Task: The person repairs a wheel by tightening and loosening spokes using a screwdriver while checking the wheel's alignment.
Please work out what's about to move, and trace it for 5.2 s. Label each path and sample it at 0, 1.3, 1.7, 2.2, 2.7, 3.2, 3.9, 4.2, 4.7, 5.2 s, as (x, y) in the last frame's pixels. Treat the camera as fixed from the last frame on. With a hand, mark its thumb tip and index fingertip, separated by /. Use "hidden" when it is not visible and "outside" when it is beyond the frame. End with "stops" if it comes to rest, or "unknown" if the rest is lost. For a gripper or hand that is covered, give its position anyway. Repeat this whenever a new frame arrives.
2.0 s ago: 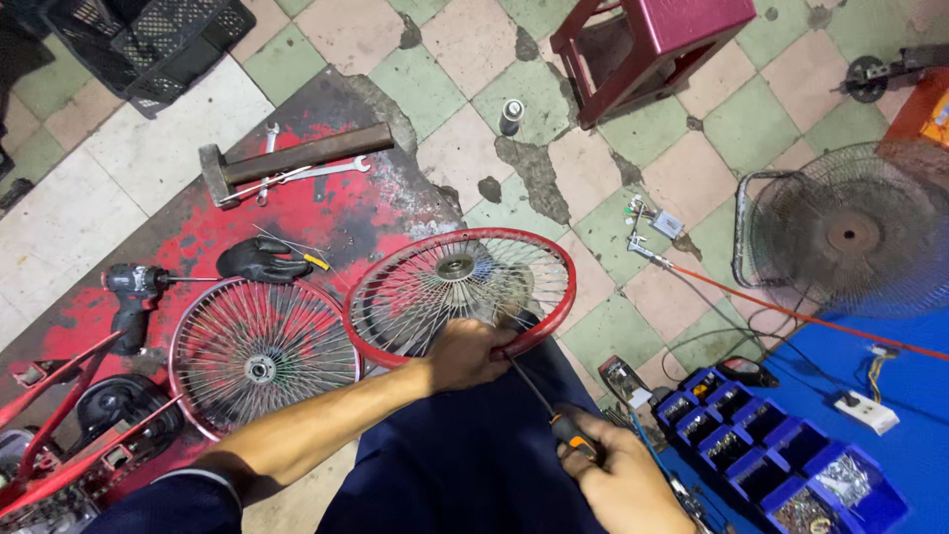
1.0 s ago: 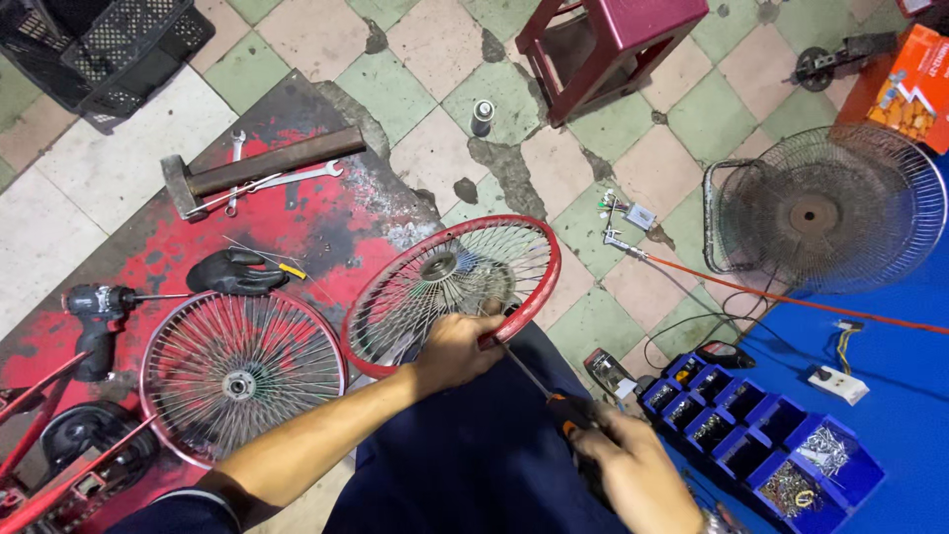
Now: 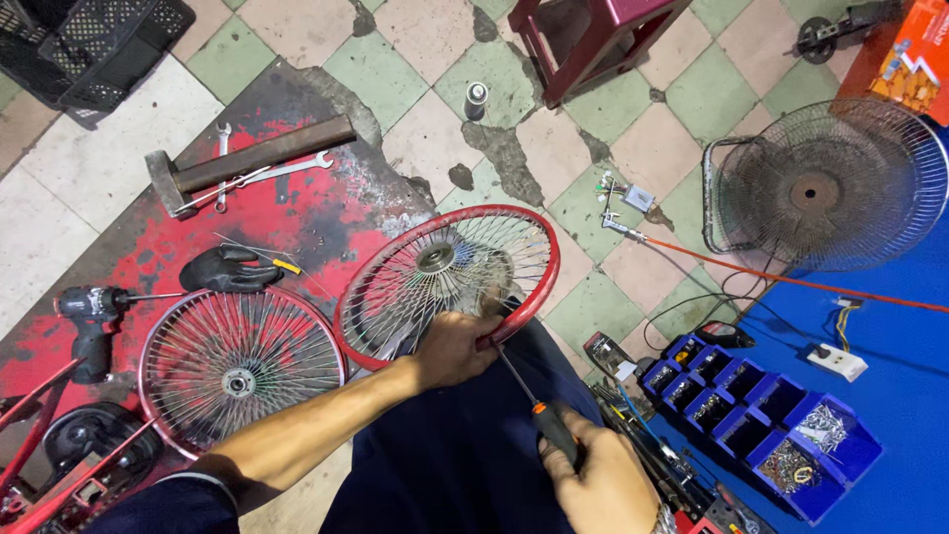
red-rimmed spoked wheel: (448, 285) (449, 261) (451, 260) (445, 251) (440, 250) (441, 248) (440, 239) (437, 224) stops
black and orange screwdriver: (538, 409) (543, 359) (541, 346) (512, 303) (509, 302) (514, 297) (477, 264) (480, 255) (478, 247) (459, 243)
left hand: (497, 353)/(499, 329) (496, 300)/(492, 263) (499, 302)/(494, 269) (480, 279)/(482, 246) (484, 275)/(482, 246) (489, 270)/(481, 243) (485, 257)/(473, 227) (472, 244)/(459, 218) stops
right hand: (545, 444)/(557, 408) (545, 387)/(548, 346) (551, 371)/(558, 343) (509, 307)/(539, 310) (515, 317)/(538, 319) (521, 316)/(550, 325) (505, 270)/(513, 242) (487, 266)/(515, 243) (480, 240)/(518, 233) (459, 255)/(473, 213)

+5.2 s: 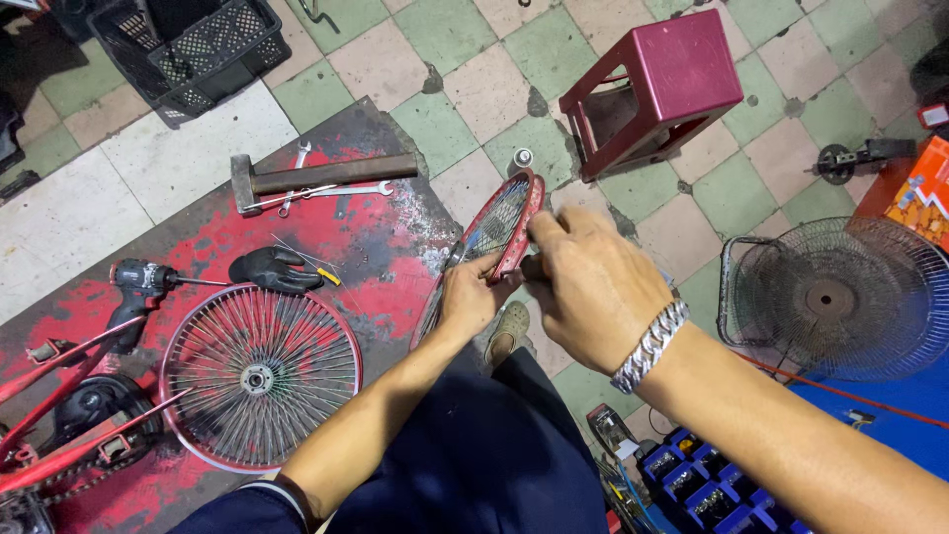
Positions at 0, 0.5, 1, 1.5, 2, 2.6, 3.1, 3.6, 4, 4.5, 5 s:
black and orange screwdriver: (531, 267) (555, 277) (549, 271) (544, 272) (541, 275) (536, 272) (541, 269) (582, 243) (512, 291) stops
left hand: (520, 277)/(513, 251) (517, 269)/(508, 248) (519, 269)/(509, 246) (521, 271)/(516, 254) (528, 273)/(518, 259) (530, 278)/(523, 255) (517, 274)/(512, 250) (497, 256)/(471, 241) (469, 245)/(470, 229) (474, 241)/(473, 225) (466, 239)/(469, 225)
right hand: (529, 278)/(548, 244) (557, 276)/(606, 287) (552, 273)/(593, 279) (551, 275)/(581, 274) (545, 276)/(579, 287) (549, 282)/(536, 265) (544, 278)/(570, 254) (554, 249)/(568, 237) (486, 284)/(496, 264) stops

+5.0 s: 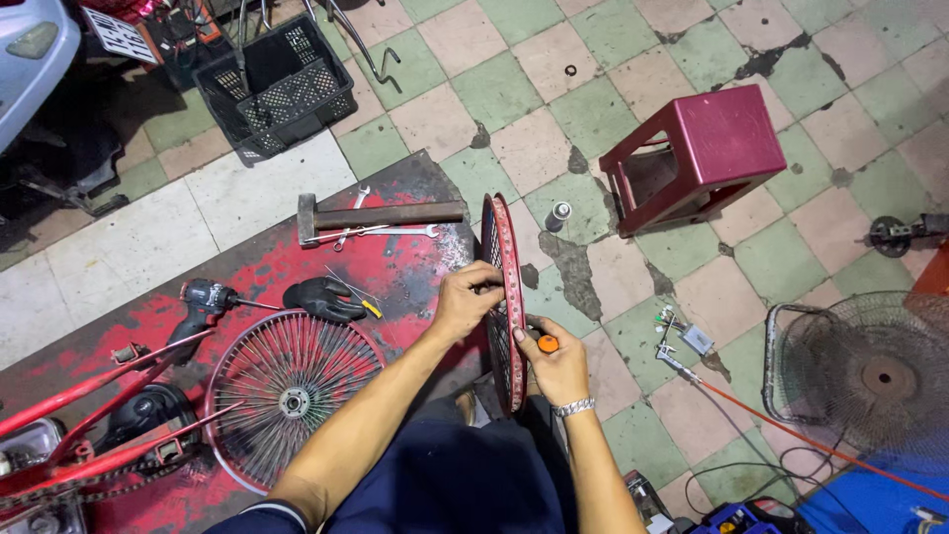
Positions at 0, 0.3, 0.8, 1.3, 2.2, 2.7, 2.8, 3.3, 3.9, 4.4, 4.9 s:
black and orange screwdriver: (546, 343) (548, 342) (544, 343) (535, 329) (535, 314) (530, 310) stops
left hand: (501, 290)/(504, 278) (506, 290)/(509, 278) (505, 291)/(508, 280) (493, 336)/(496, 314) (524, 342)/(500, 309) stops
right hand: (518, 333)/(525, 320) (517, 332)/(523, 319) (512, 335)/(519, 325) (510, 319)/(517, 302) (510, 314)/(513, 304) (504, 313)/(506, 301) stops

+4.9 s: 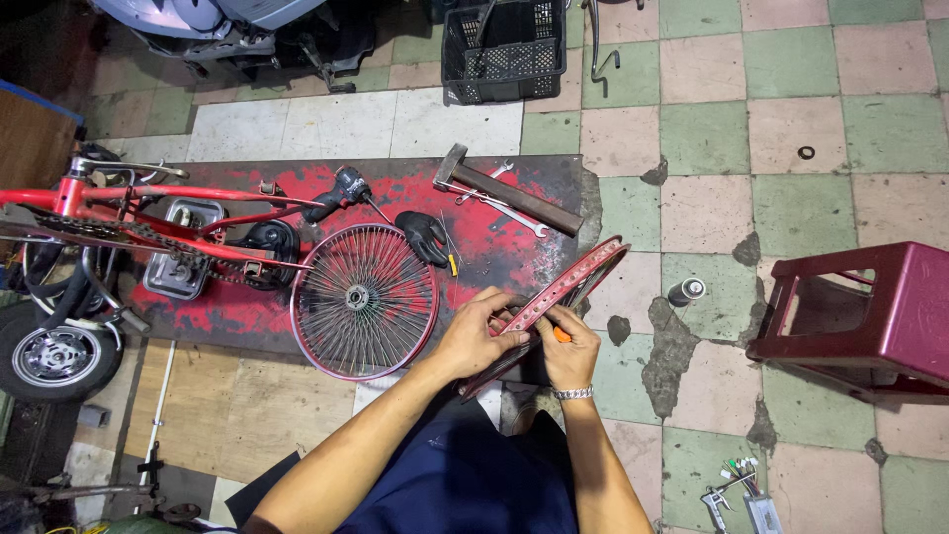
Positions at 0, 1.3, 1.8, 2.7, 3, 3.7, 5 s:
black and orange screwdriver: (560, 335) (556, 338) (559, 337) (566, 338) (538, 385) (528, 389) (540, 389)
left hand: (526, 339)/(524, 304) (525, 321)/(527, 305) (523, 333)/(539, 309) (538, 317)/(542, 305) (532, 312)/(533, 303) stops

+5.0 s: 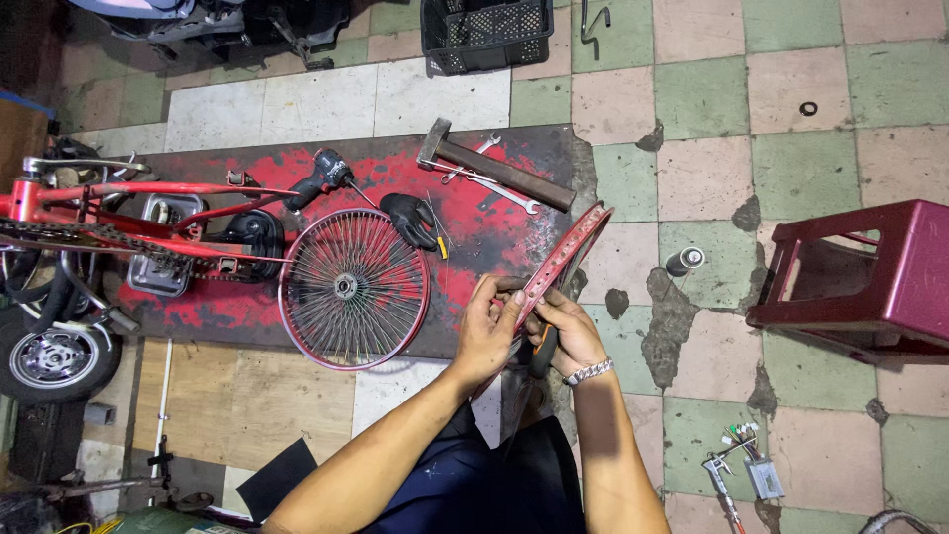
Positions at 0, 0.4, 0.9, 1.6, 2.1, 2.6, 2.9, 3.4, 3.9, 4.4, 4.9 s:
left hand: (521, 294)/(524, 286) (521, 293)/(523, 284) (521, 293)/(523, 284) (526, 296)/(527, 288) (527, 297)/(528, 288) (526, 299)/(523, 289) (527, 300)/(525, 291) (529, 310)/(526, 287) (524, 323)/(532, 302) (516, 330)/(526, 305) (523, 331)/(529, 310)
right hand: (540, 299)/(530, 292) (541, 299)/(529, 292) (541, 298)/(529, 291) (542, 300)/(529, 294) (544, 300)/(532, 292) (549, 304)/(535, 295) (543, 303)/(529, 297) (538, 306)/(525, 306) (537, 314)/(527, 310) stops

